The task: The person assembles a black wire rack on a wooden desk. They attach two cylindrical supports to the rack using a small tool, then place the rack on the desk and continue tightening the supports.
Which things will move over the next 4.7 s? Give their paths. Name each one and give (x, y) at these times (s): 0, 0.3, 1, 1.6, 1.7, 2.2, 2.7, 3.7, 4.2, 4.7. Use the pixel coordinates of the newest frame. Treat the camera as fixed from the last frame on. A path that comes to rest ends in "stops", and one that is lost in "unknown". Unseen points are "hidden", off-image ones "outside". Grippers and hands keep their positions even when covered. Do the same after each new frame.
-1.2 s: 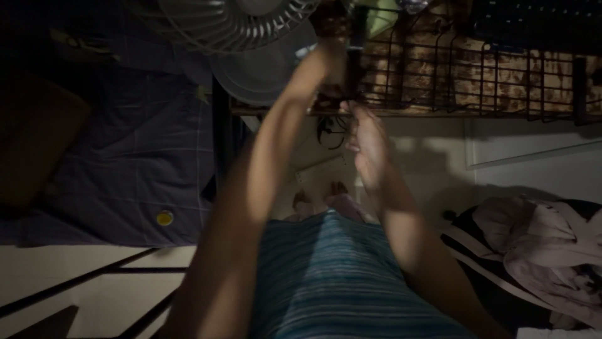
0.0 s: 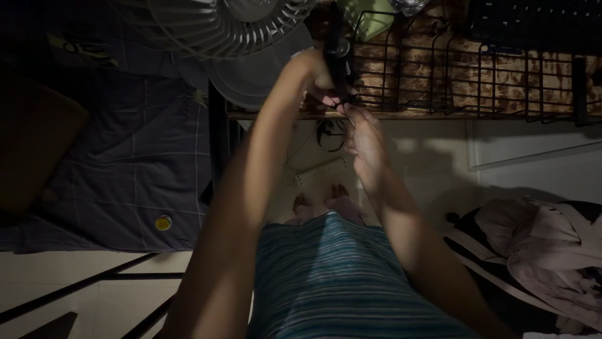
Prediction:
small metal tool: (348, 118) (348, 117) (349, 117) (350, 117) (348, 116) (350, 117) (356, 107) (355, 106) (354, 107) (359, 107)

